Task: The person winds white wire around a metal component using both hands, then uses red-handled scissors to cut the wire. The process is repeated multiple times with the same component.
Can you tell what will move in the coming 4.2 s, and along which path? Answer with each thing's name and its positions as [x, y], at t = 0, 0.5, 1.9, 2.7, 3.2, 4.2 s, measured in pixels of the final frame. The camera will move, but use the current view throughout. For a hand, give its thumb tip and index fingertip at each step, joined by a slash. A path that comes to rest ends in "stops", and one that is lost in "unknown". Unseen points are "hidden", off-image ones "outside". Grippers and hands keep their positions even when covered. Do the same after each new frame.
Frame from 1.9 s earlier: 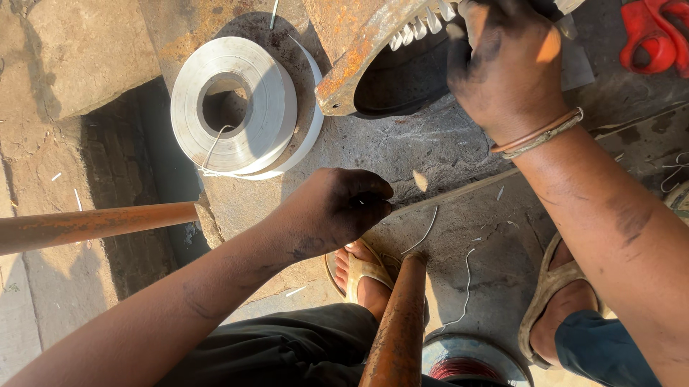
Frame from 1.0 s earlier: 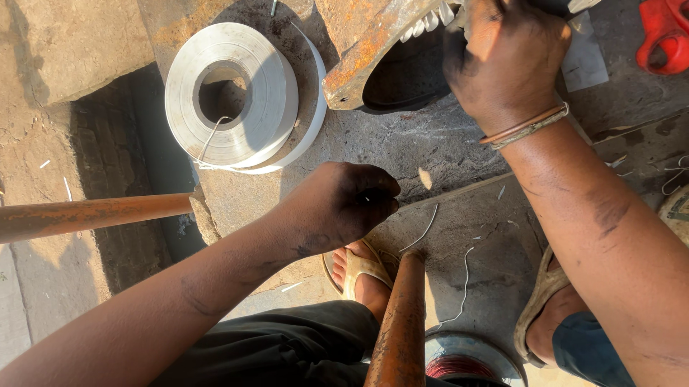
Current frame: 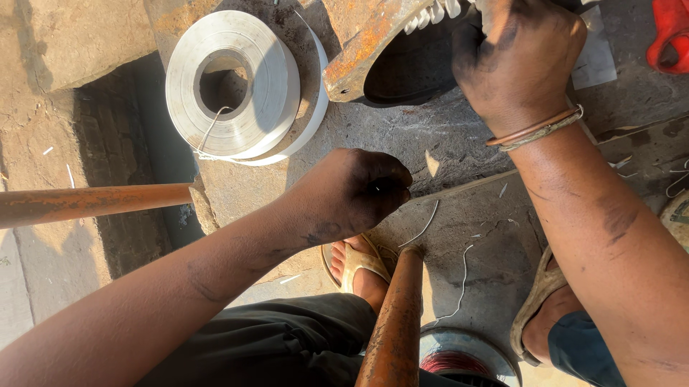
folded white insulation strip: hidden hidden hidden [485, 34] [534, 186] hidden
left hand: [404, 199]/[409, 188] [403, 200]/[407, 191] [399, 203]/[404, 192] [433, 201]/[439, 187] [510, 243]/[538, 167] [474, 183]/[478, 164]
right hand: [480, 18]/[481, 13] [488, 24]/[487, 12] [490, 26]/[506, 4] [481, 90]/[500, 73] [564, 230]/[547, 185] [624, 89]/[638, 83]

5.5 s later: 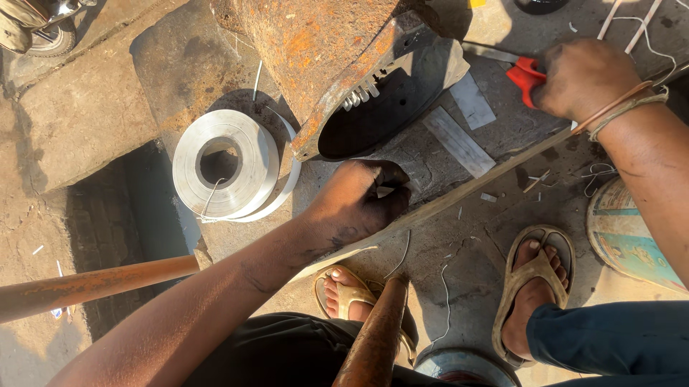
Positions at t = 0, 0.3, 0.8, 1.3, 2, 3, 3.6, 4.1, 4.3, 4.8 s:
red-handled scissors: [519, 67] [536, 100] [489, 298] [473, 272] [475, 264] [478, 276] [478, 280] [477, 283] [477, 279] [525, 88]
folded white insulation strip: hidden hidden [439, 202] [433, 197] [432, 191] [433, 209] [438, 212] [435, 214] [407, 226] [404, 218]
flat white insulation strip: [459, 142] [459, 142] [457, 149] [445, 204] [434, 257] stops
left hand: [408, 198]/[409, 187] [410, 201]/[413, 191] [430, 211]/[430, 214] [426, 208]/[425, 207] [432, 201]/[429, 200] [431, 215]/[430, 222] [432, 215]/[431, 216] [437, 218]/[429, 213] [430, 215]/[427, 206] [411, 211]/[417, 207]
right hand: [545, 94]/[556, 72] [553, 137]/[555, 139] [524, 346]/[510, 319] [491, 331]/[496, 318] [493, 332]/[497, 311] [492, 339]/[495, 318] [485, 350]/[491, 318] [485, 351]/[505, 332] [495, 340]/[505, 323] [535, 129]/[548, 124]

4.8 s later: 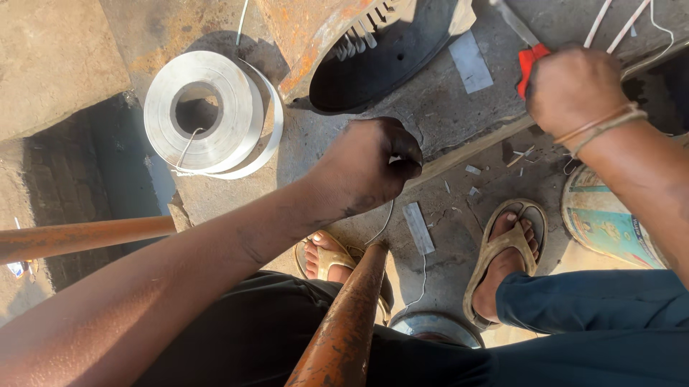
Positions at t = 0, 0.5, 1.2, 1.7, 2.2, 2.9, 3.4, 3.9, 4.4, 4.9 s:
folded white insulation strip: [403, 176] [399, 173] hidden hidden hidden hidden [398, 53] [392, 46] [387, 40] hidden
left hand: [411, 168]/[417, 165] [391, 130]/[384, 138] [387, 111]/[385, 131] [377, 138]/[365, 159] [385, 140]/[373, 153] [386, 136]/[380, 155] [385, 136]/[377, 154] [387, 138]/[376, 158] [380, 136]/[370, 157] [389, 155]/[379, 177]
right hand: [540, 95]/[552, 91] [413, 177]/[433, 135] [401, 154]/[412, 146] [394, 51]/[404, 40] [389, 52]/[398, 44] [394, 31]/[396, 25] [382, 80]/[409, 28] [390, 51]/[400, 49] [395, 51]/[402, 55] [407, 35]/[399, 31]

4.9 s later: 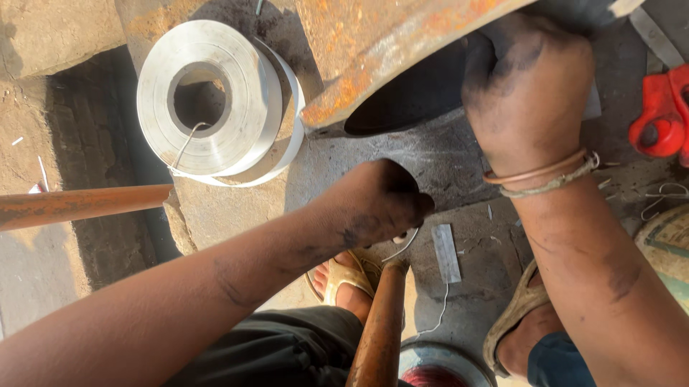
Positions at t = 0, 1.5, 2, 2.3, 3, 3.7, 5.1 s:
red-handled scissors: [668, 81] [668, 81] [668, 81] [668, 81] [668, 81] [668, 81] [649, 184]
folded white insulation strip: hidden hidden hidden hidden hidden [608, 326] [531, 226]
left hand: [428, 206]/[408, 226] [421, 240]/[404, 254] [416, 243]/[401, 257] [417, 244]/[403, 255] [418, 250]/[404, 260] [567, 371]/[632, 319] [528, 244]/[520, 243]
right hand: [494, 49]/[483, 42] [469, 89]/[468, 90] [444, 98]/[458, 54] [442, 99]/[448, 54] [441, 86]/[467, 35] [619, 363]/[609, 328] [672, 264]/[663, 243]

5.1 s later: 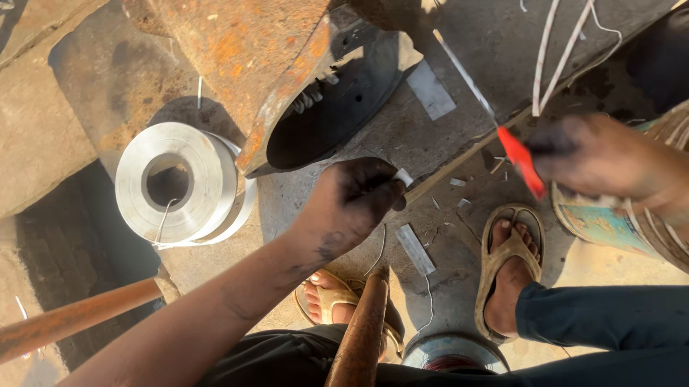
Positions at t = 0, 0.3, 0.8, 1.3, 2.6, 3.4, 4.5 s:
red-handled scissors: [504, 133] [486, 304] [509, 292] [489, 278] [456, 287] [489, 100] [470, 76]
folded white insulation strip: [403, 177] [421, 189] [435, 195] [434, 194] [411, 213] hidden hidden
left hand: [403, 189]/[405, 193] [416, 199]/[418, 207] [431, 206]/[431, 216] [424, 207]/[431, 210] [415, 218]/[415, 226] [393, 202]/[396, 202] [350, 165]/[355, 177]
right hand: [539, 180]/[532, 170] [530, 339]/[510, 315] [525, 331]/[512, 310] [521, 342]/[512, 286] [484, 346]/[496, 323] [506, 139]/[523, 115] [374, 191]/[373, 180]

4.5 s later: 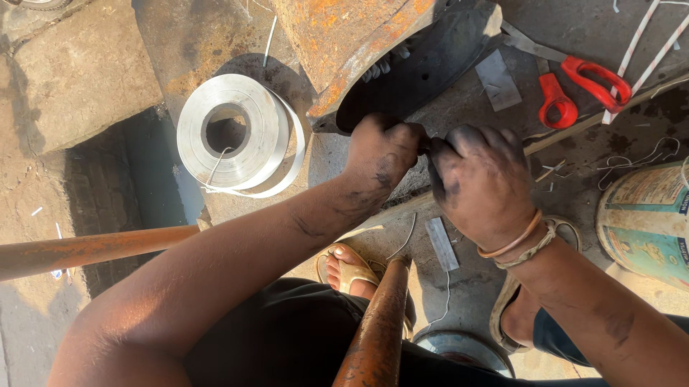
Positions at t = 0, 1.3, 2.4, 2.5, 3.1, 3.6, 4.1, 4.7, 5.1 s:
folded white insulation strip: hidden hidden [422, 78] [426, 77] [425, 62] [434, 56] hidden hidden hidden
left hand: [418, 136]/[417, 152] [386, 175]/[384, 194] [390, 172]/[387, 192] [390, 171]/[387, 191] [383, 171]/[385, 190] [387, 178]/[385, 197] [385, 185]/[384, 202] [380, 189]/[381, 203] [379, 190]/[379, 204]
right hand: [438, 166]/[440, 155] [415, 70]/[415, 71] [413, 89]/[425, 71] [422, 92]/[431, 85] [435, 68]/[436, 67] [430, 64]/[433, 59] [430, 86]/[428, 82] [420, 95]/[420, 87] [391, 91]/[390, 86]

